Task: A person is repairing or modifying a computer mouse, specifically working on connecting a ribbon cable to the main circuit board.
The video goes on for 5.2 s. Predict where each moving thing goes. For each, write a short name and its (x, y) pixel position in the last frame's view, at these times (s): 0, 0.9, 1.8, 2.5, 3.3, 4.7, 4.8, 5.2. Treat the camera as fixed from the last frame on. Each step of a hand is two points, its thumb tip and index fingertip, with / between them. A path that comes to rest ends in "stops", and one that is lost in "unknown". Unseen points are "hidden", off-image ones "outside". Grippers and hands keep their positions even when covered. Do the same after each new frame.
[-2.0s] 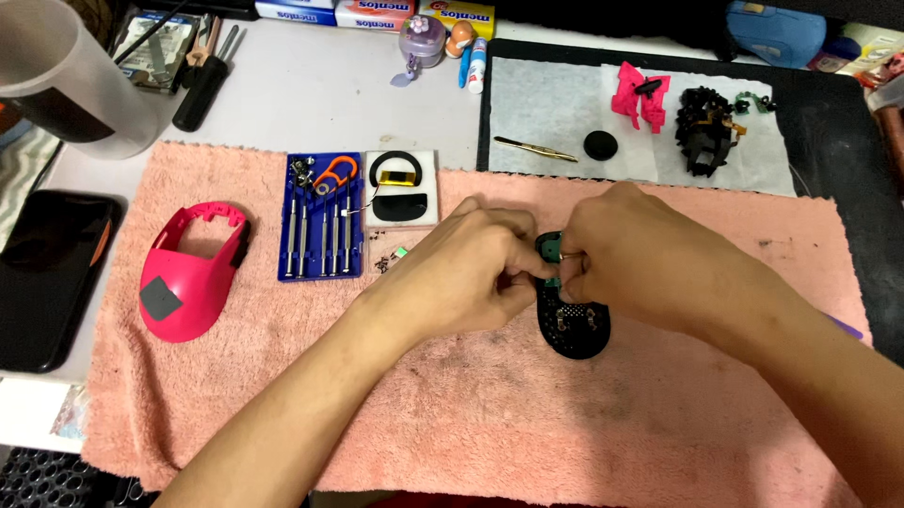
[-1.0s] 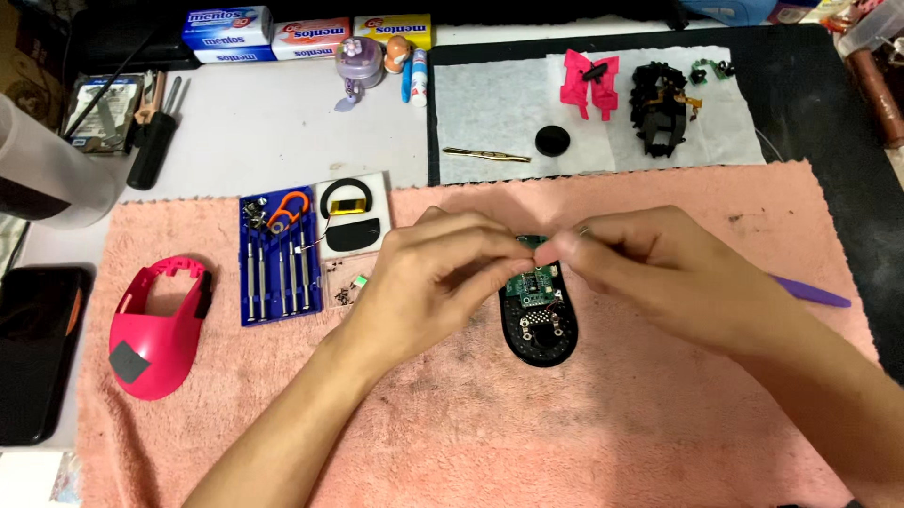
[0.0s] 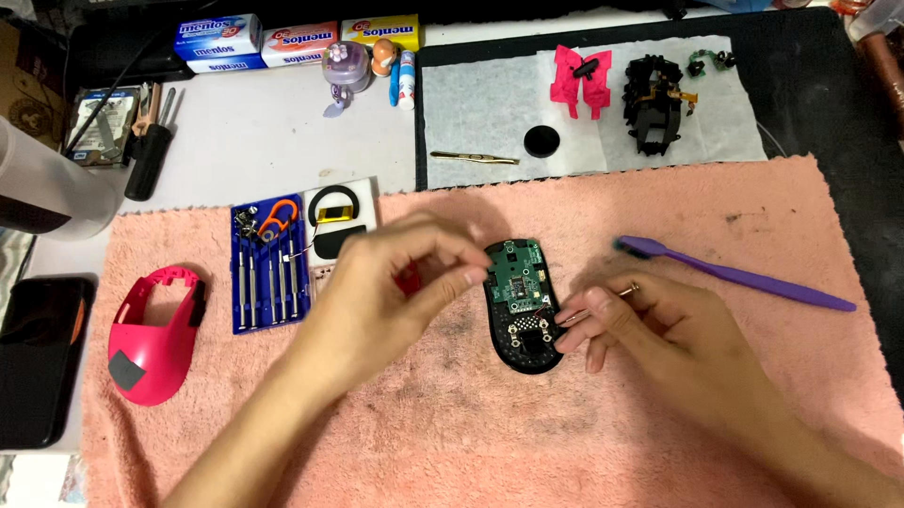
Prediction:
small silver precision screwdriver: (600, 306) (588, 323) (601, 293) (572, 300) (565, 281) (550, 284) stops
left hand: (477, 284)/(486, 272) (496, 294)/(511, 289) (506, 303)/(518, 299) (500, 302)/(511, 295) (508, 296)/(512, 293) (516, 314)/(519, 288) (513, 313)/(521, 292) (511, 309)/(519, 293)
right hand: (593, 295)/(573, 335) (596, 345)/(566, 324) (581, 303)/(564, 296) (561, 306)/(539, 302) (555, 285)/(540, 283) (534, 296)/(529, 292) stops

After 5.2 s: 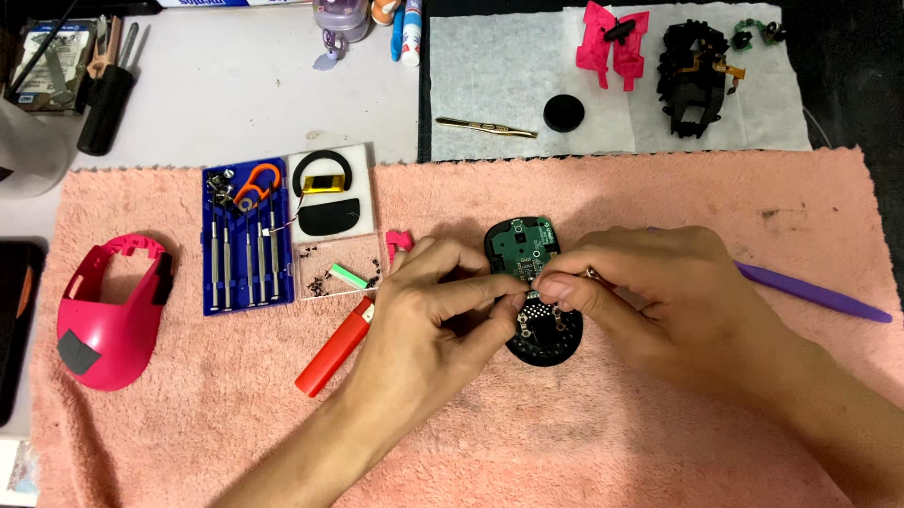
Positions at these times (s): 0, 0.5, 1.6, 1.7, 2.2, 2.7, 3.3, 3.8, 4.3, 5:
small silver precision screwdriver: (566, 279) (575, 269) (575, 252) (574, 251) (573, 249) (575, 246) (575, 249) (578, 256) (582, 259) (579, 277)
right hand: (547, 289)/(545, 287) (554, 278)/(544, 282) (566, 235)/(547, 269) (565, 235)/(547, 270) (565, 234)/(547, 268) (570, 231)/(552, 266) (568, 234)/(550, 266) (571, 240)/(549, 270) (573, 249)/(551, 274) (564, 273)/(554, 283)

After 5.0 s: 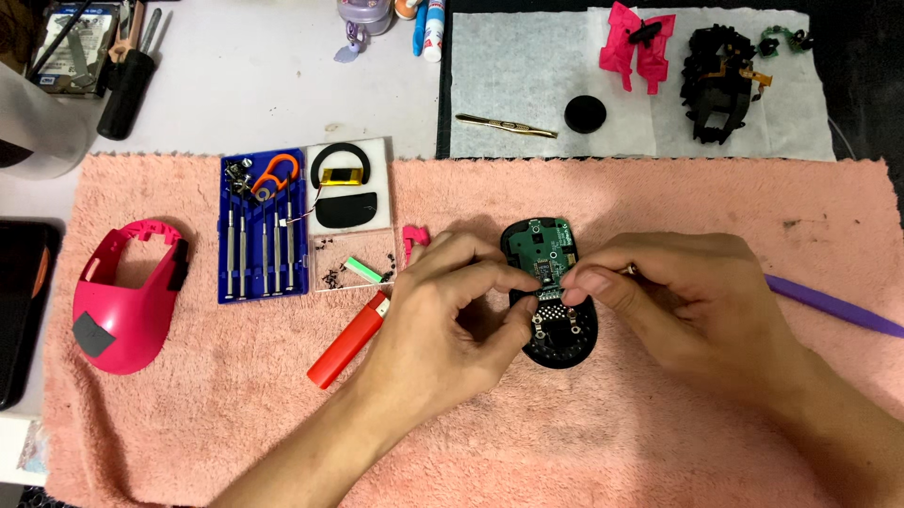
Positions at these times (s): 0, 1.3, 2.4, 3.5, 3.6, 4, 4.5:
small silver precision screwdriver: (597, 279) (574, 282) (579, 271) (603, 265) (617, 262) (684, 228) hidden
left hand: (534, 303)/(539, 287) (535, 303)/(542, 295) (531, 304)/(541, 293) (534, 310)/(543, 283) (535, 310)/(545, 288) (524, 296)/(543, 280) (489, 313)/(550, 210)
right hand: (583, 275)/(571, 284) (553, 298)/(561, 290) (549, 279)/(567, 288) (581, 262)/(577, 276) (596, 255)/(587, 265) (700, 170)/(652, 236) (581, 283)/(551, 295)

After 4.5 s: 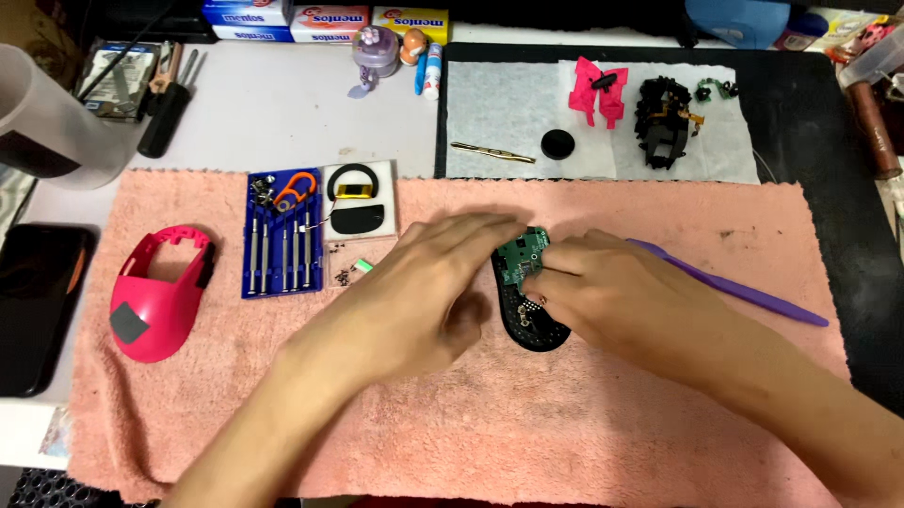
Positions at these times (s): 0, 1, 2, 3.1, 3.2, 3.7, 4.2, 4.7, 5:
black mouse base with green circuit board: (530, 288) (529, 289) (480, 294) (480, 303) stops
small silver precision screwdriver: hidden hidden (532, 321) (524, 455) (521, 453) (491, 413) (509, 361) (537, 329) (550, 313)
left hand: (481, 304)/(530, 219) (501, 307)/(529, 267) (485, 337)/(485, 307) (445, 439)/(447, 430) (442, 445)/(445, 441) (418, 416)/(431, 408) (423, 386)/(432, 373) (459, 352)/(466, 344) (479, 342)/(484, 331)
right hand: (557, 284)/(533, 294) (546, 300)/(561, 309) (516, 321)/(509, 329) (543, 455)/(494, 440) (533, 453)/(492, 441) (502, 405)/(462, 417) (502, 366)/(478, 364) (535, 330)/(513, 332) (550, 314)/(526, 308)

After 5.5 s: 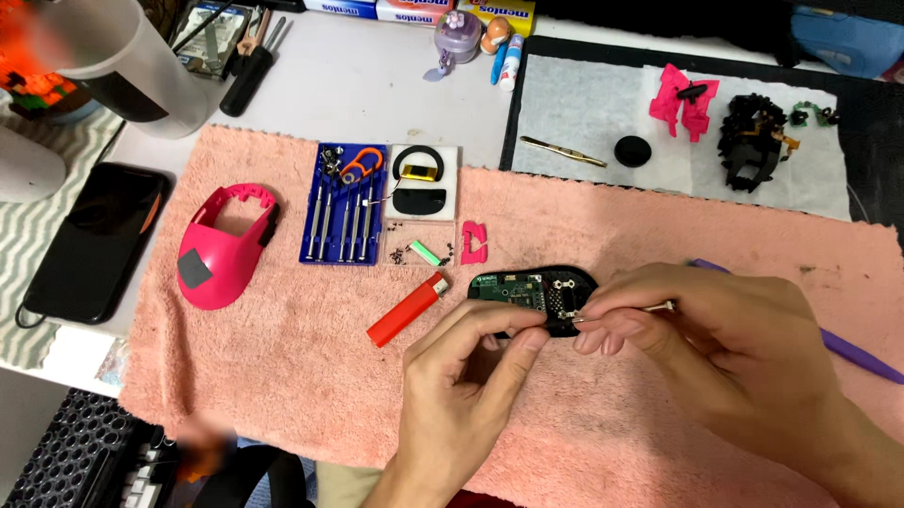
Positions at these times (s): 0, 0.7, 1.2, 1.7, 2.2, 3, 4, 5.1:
small silver precision screwdriver: (619, 312) (614, 329) (626, 331) (617, 344) (616, 343) (578, 291) (574, 288) (574, 283)
left hand: (541, 335)/(543, 320) (549, 346)/(545, 331) (556, 346)/(553, 331) (551, 348)/(555, 335) (558, 356)/(552, 326) (525, 355)/(521, 329) stops
right hand: (617, 317)/(594, 305) (611, 329)/(584, 329) (616, 331)/(589, 327) (616, 341)/(582, 338) (617, 339)/(591, 339) (573, 296)/(568, 294) (566, 292)/(567, 293) (567, 287)/(567, 288)

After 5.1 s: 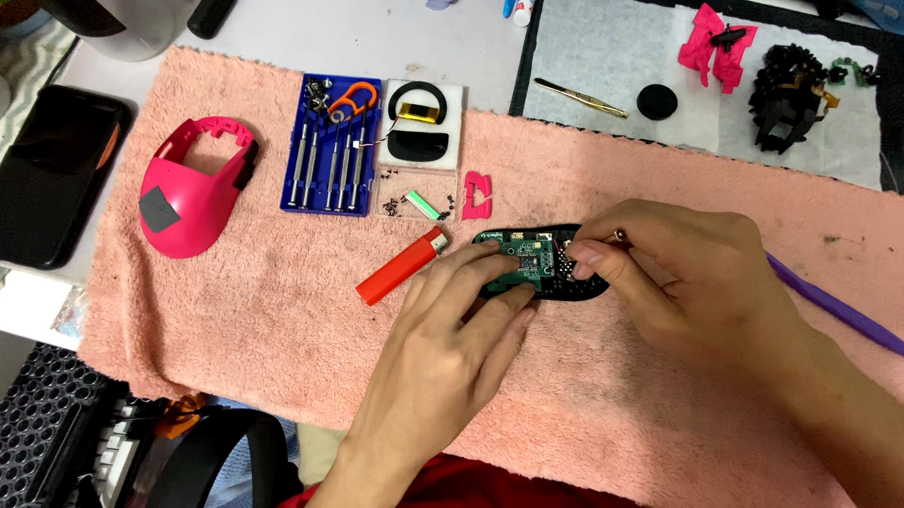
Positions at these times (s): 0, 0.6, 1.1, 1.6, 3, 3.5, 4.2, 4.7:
small silver precision screwdriver: (590, 243) (590, 245) (590, 246) (582, 249) hidden hidden (656, 219) (665, 239)
left hand: (532, 319)/(532, 288) (540, 323)/(545, 275) (543, 319)/(547, 274) (540, 320)/(545, 273) (535, 320)/(538, 279) (533, 320)/(535, 276) (354, 209)/(355, 197) (443, 187)/(443, 175)
right hand: (583, 247)/(583, 249) (580, 248)/(583, 253) (577, 252)/(581, 253) (560, 260)/(576, 254) (557, 268)/(597, 277) (651, 226)/(627, 289) (665, 223)/(664, 228) (664, 237)/(667, 248)

